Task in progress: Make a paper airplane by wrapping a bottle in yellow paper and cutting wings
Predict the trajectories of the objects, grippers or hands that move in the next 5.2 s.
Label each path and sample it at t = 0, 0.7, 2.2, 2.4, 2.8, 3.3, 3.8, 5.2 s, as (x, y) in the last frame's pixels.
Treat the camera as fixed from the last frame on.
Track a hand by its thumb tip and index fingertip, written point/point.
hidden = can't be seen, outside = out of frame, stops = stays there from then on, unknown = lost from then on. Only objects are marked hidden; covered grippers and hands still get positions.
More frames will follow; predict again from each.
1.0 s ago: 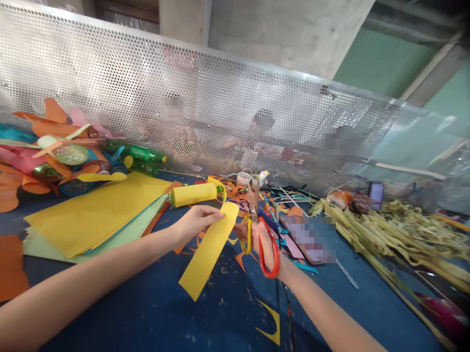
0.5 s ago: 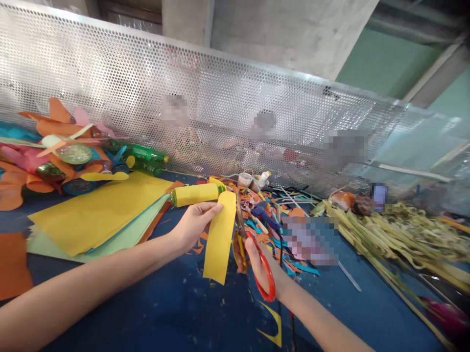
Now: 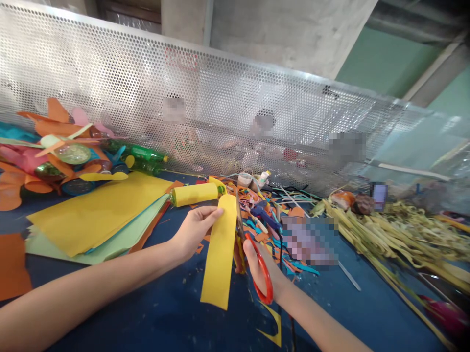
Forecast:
red and yellow handled scissors: (247, 246) (248, 240) (256, 225) (263, 221) (249, 237) (246, 243) stops
yellow paper strip with rounded ends: (220, 251) (232, 242) (208, 253) (207, 246) (212, 237) (212, 245) (213, 236) (228, 249)
left hand: (227, 210)/(231, 212) (229, 213)/(232, 218) (226, 223)/(224, 231) (231, 234)/(230, 234) (224, 207)/(221, 207) (227, 207)/(222, 209) (225, 206)/(221, 207) (231, 213)/(226, 213)
right hand: (241, 239)/(242, 265) (241, 237)/(244, 257) (244, 241)/(244, 239) (250, 226)/(245, 229) (250, 232)/(237, 244) (241, 244)/(234, 251) (239, 244)/(235, 251) (244, 240)/(245, 265)

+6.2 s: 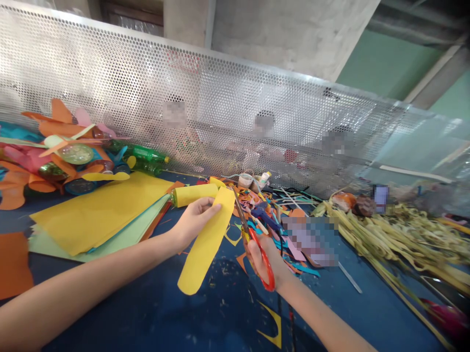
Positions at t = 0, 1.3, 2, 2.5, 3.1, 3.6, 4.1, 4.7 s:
red and yellow handled scissors: (250, 239) hidden (245, 249) (247, 248) (248, 245) (247, 243) stops
yellow paper strip with rounded ends: (206, 241) (195, 201) (189, 211) (191, 218) (189, 212) (191, 199) (197, 203) (197, 198)
left hand: (226, 205)/(223, 209) (215, 200)/(225, 203) (221, 211)/(222, 211) (222, 215)/(226, 219) (222, 211)/(223, 215) (218, 206)/(221, 209) (219, 207)/(220, 207) (216, 204)/(220, 205)

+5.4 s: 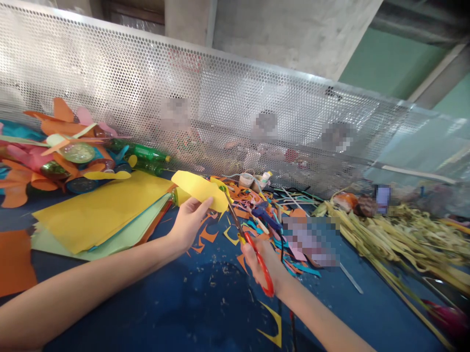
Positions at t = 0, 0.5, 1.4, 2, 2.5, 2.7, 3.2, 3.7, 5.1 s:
red and yellow handled scissors: (245, 240) (245, 239) (247, 243) (246, 242) (241, 247) (241, 256) stops
yellow paper strip with rounded ends: (200, 190) (201, 188) (208, 194) (207, 193) (219, 215) (221, 232) (223, 235) (228, 235) (232, 245)
left hand: (215, 198)/(217, 195) (213, 195)/(217, 195) (224, 209)/(226, 203) (223, 209)/(225, 205) (225, 232)/(226, 211) (223, 249)/(230, 224) (222, 231)/(229, 230) (226, 248)/(231, 241) (229, 259)/(229, 259)
right hand: (239, 243)/(252, 258) (237, 242)/(251, 264) (243, 241)/(243, 264) (241, 236)/(250, 260) (242, 239)/(242, 225) (234, 245)/(225, 236) (227, 243)/(228, 247) (230, 238)/(235, 245) (241, 235)/(242, 240)

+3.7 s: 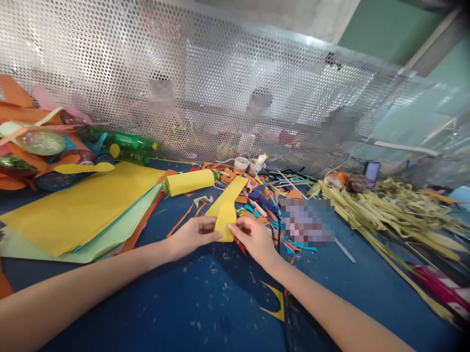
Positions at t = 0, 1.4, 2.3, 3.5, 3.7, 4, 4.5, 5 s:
yellow paper strip with rounded ends: (225, 222) (231, 232) (224, 215) (223, 215) (223, 214) (224, 213) (223, 214) (226, 208)
left hand: (225, 236)/(230, 228) (228, 247)/(228, 246) (225, 236)/(227, 233) (227, 240)/(228, 233) (226, 239)/(227, 233) (225, 238)/(226, 234) (226, 239)/(225, 234) (222, 228)/(219, 225)
right hand: (228, 225)/(234, 231) (240, 221)/(242, 226) (228, 233)/(228, 233) (227, 233)/(233, 240) (226, 234)/(231, 240) (227, 233)/(232, 240) (225, 233)/(231, 240) (230, 226)/(231, 233)

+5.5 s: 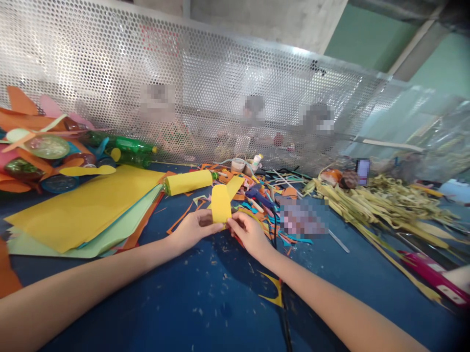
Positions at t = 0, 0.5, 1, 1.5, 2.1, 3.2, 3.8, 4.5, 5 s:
red and yellow handled scissors: hidden hidden (239, 232) (239, 232) (239, 232) (239, 232) (239, 232) (241, 225) (244, 213)
yellow paper strip with rounded ends: (221, 204) (220, 203) (220, 202) (216, 209) (209, 218) (236, 221) (223, 233) (214, 225) (213, 214)
left hand: (224, 226)/(226, 218) (224, 224)/(224, 222) (222, 221)/(224, 218) (221, 221)/(223, 222) (223, 228)/(224, 215) (216, 212)/(222, 223) (223, 234)/(228, 222) (217, 223)/(221, 208) (215, 215)/(213, 199)
right hand: (228, 219)/(229, 226) (227, 222)/(227, 227) (231, 215)/(229, 224) (230, 220)/(231, 221) (220, 234)/(222, 218) (224, 225)/(224, 217) (238, 210)/(233, 210) (239, 222)/(245, 223) (235, 207)/(240, 216)

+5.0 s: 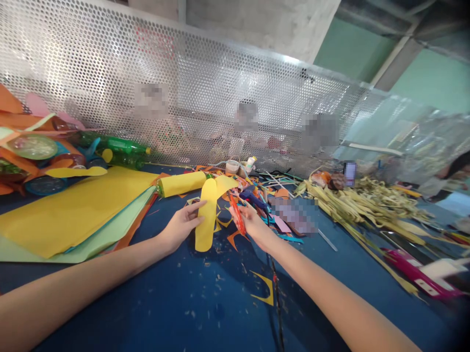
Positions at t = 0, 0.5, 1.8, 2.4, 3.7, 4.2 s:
red and yellow handled scissors: (236, 213) (242, 219) (237, 223) (234, 226) stops
left hand: (208, 216)/(207, 200) (205, 214)/(202, 199) (204, 210)/(211, 191) (203, 217)/(214, 197) (200, 217)/(211, 199) (200, 218)/(210, 200)
right hand: (228, 208)/(233, 217) (234, 212)/(239, 224) (236, 229)/(246, 239) (236, 237)/(244, 244) (224, 233)/(241, 238) (225, 232)/(240, 240)

